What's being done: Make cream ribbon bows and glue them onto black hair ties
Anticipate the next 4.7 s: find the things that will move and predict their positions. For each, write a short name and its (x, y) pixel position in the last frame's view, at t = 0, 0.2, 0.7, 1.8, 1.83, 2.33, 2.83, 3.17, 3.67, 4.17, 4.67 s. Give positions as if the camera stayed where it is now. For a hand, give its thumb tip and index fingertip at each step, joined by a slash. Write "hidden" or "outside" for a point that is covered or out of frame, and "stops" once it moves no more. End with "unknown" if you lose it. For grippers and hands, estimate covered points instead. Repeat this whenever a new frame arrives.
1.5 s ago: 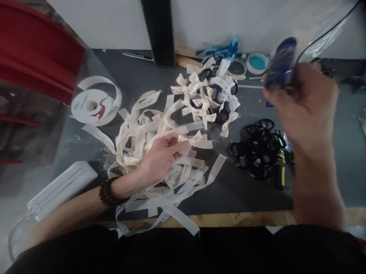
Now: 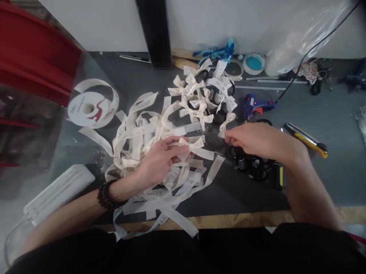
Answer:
cream ribbon bow: (192, 146) (192, 147) (191, 144) (189, 148) (189, 148) (189, 148) (191, 150) (192, 153) (191, 158) (191, 159) (191, 156)
black hair tie: hidden (237, 145) (238, 142) (194, 160) (194, 160) (195, 160) (195, 163) (196, 165) (196, 172) (198, 172) (196, 169)
left hand: (189, 145)/(188, 142) (190, 146)/(187, 143) (188, 146)/(187, 141) (180, 156)/(185, 145) (180, 156)/(185, 146) (180, 156)/(190, 152) (181, 158)/(193, 157) (181, 159)/(193, 150) (183, 170)/(182, 154) (184, 172)/(190, 154) (180, 163)/(189, 153)
right hand: (241, 144)/(235, 146) (244, 144)/(233, 146) (240, 136)/(234, 141) (202, 149)/(203, 155) (202, 149)/(204, 156) (202, 149)/(207, 157) (200, 149)/(207, 159) (201, 150)/(209, 162) (198, 159)/(217, 173) (198, 158)/(223, 177) (197, 156)/(224, 174)

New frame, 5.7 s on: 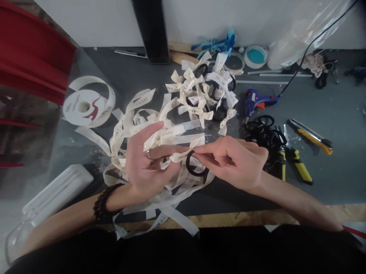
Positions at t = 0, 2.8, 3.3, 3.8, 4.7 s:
cream ribbon bow: (187, 151) (195, 138) (193, 140) (195, 135) (199, 133)
black hair tie: (196, 164) (202, 130) (196, 127) (195, 123) (199, 123)
left hand: (180, 157)/(163, 123) (158, 141)/(164, 134) (183, 147)/(177, 148) (185, 145)/(185, 152) (158, 123)/(165, 117)
right hand: (198, 151)/(223, 170) (209, 138)/(199, 138) (213, 135)/(198, 136) (211, 129)/(201, 126) (213, 125)/(206, 126)

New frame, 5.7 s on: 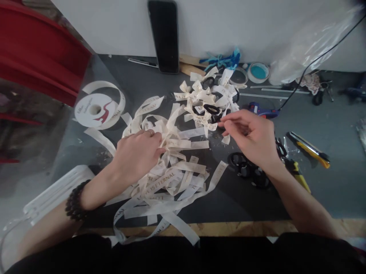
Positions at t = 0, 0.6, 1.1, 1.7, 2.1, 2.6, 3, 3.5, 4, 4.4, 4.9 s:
cream printed ribbon strip: (166, 142) (177, 140) (194, 163) (197, 151) (200, 144) (195, 142) (194, 145) (195, 160) (194, 166) (196, 160) (196, 152)
left hand: (160, 145)/(156, 145) (165, 146)/(173, 149) (194, 163)/(193, 161) (183, 149)/(181, 148) (181, 146)/(183, 142) (177, 141)/(178, 140) (175, 141)/(177, 142) (191, 161)/(193, 160) (193, 163)/(192, 168) (189, 159)/(186, 165) (182, 152)/(180, 157)
right hand: (225, 123)/(221, 122) (213, 140)/(209, 137) (200, 162)/(203, 164) (212, 149)/(215, 152) (216, 142)/(219, 139) (213, 152)/(211, 139) (213, 142)/(210, 142) (198, 160)/(197, 161) (198, 163)/(199, 166) (208, 158)/(205, 162) (214, 152)/(214, 156)

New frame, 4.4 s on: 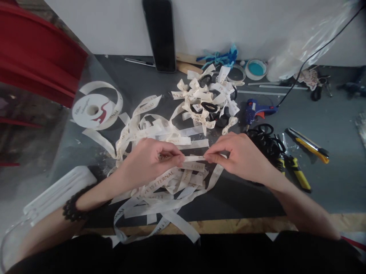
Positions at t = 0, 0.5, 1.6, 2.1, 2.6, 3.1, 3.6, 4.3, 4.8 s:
cream printed ribbon strip: (194, 158) (194, 150) (190, 146) (188, 143) (188, 143) (188, 145) (188, 148) (196, 173) (196, 171)
left hand: (187, 157)/(184, 163) (180, 150)/(178, 155) (164, 150)/(161, 152) (158, 142)/(154, 144) (151, 143)/(147, 146) (149, 143)/(146, 149) (151, 148)/(152, 149) (196, 171)/(193, 177) (187, 174)/(172, 175)
right hand: (206, 156)/(204, 160) (212, 150)/(213, 153) (219, 143)/(218, 149) (219, 143)/(221, 146) (221, 142)/(224, 145) (225, 145)/(226, 147) (222, 147)/(223, 148) (202, 172)/(199, 179) (210, 168)/(208, 172)

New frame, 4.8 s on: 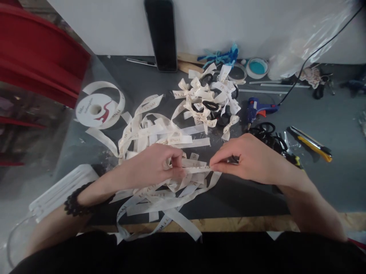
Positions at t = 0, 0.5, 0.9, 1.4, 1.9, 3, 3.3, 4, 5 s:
cream printed ribbon strip: (197, 169) (199, 161) (201, 162) (193, 167) (195, 161) (196, 160) (194, 163) (195, 152) (181, 160)
left hand: (189, 172)/(174, 173) (189, 165)/(185, 168) (190, 167)/(185, 179) (187, 169)/(182, 177) (181, 163)/(175, 172) (174, 162)/(164, 171) (163, 164)/(155, 176) (165, 158)/(161, 167) (156, 156)/(153, 162)
right hand: (212, 166)/(209, 170) (216, 154)/(215, 159) (205, 159)/(194, 150) (203, 165)/(200, 168) (210, 160)/(210, 164) (219, 159)/(220, 163) (221, 161)/(224, 165) (221, 147)/(222, 149) (220, 171)/(217, 168)

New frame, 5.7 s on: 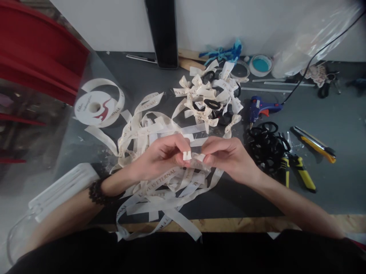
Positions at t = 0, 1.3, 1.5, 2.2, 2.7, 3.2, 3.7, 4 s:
cream printed ribbon strip: (194, 157) (198, 162) (198, 168) (195, 152) (195, 157) (194, 152) stops
left hand: (188, 159)/(186, 160) (189, 159)/(186, 160) (191, 163)/(190, 163) (196, 158)/(195, 147) (199, 163)/(197, 150) (195, 155)/(186, 154) (197, 162)/(189, 159) (196, 159)/(187, 161)
right hand: (201, 163)/(201, 158) (216, 172)/(214, 164) (211, 175)/(209, 168) (197, 158)/(216, 148) (201, 158)/(205, 159) (194, 157)/(196, 150) (199, 152)/(199, 151) (198, 149)/(198, 151)

